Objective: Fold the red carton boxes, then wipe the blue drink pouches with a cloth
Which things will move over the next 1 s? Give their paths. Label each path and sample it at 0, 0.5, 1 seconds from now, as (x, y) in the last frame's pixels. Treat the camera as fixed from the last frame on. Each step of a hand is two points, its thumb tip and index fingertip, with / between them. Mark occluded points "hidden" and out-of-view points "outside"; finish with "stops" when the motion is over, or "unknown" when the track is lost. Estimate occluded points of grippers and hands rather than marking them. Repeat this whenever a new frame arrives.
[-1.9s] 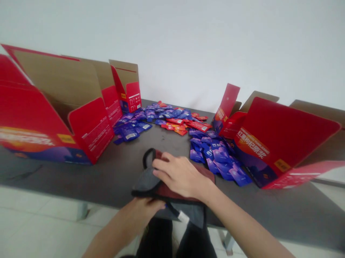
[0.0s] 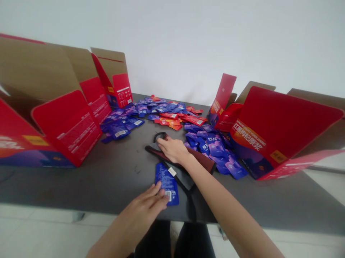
maroon and grey cloth: (184, 165) (185, 178) (189, 189)
right hand: (161, 145)/(160, 144) (153, 162)/(151, 161) (160, 171)/(158, 169)

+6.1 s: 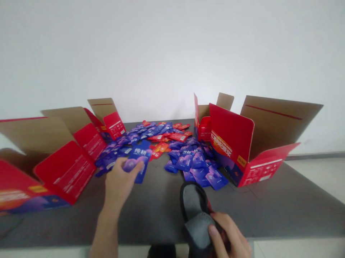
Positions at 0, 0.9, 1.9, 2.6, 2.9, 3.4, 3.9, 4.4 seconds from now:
maroon and grey cloth: (201, 222) (159, 216) (167, 190) (168, 189) (154, 212) (164, 186) (171, 188) (167, 207)
blue drink pouch: (137, 162) (150, 186) (146, 208) (145, 206) (152, 180) (149, 207) (151, 206) (151, 203)
left hand: (141, 160)/(131, 161) (127, 233)/(142, 232) (133, 232)/(147, 220) (135, 229)/(148, 219) (132, 227)/(147, 224) (135, 223)/(150, 216) (138, 222)/(151, 216) (136, 225)/(150, 222)
right hand: (210, 227)/(208, 217) (129, 209)/(132, 205) (140, 176)/(143, 174) (142, 177)/(143, 175) (134, 198)/(139, 197) (143, 169)/(147, 168) (144, 178)/(145, 176) (142, 200)/(141, 198)

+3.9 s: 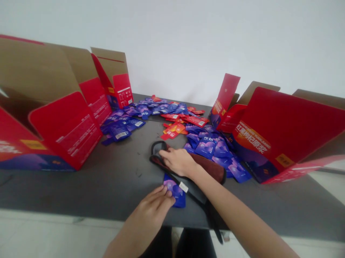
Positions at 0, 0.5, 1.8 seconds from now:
maroon and grey cloth: (193, 174) (193, 195) (193, 194)
right hand: (163, 159)/(162, 157) (165, 182)/(161, 179) (165, 180)/(161, 177)

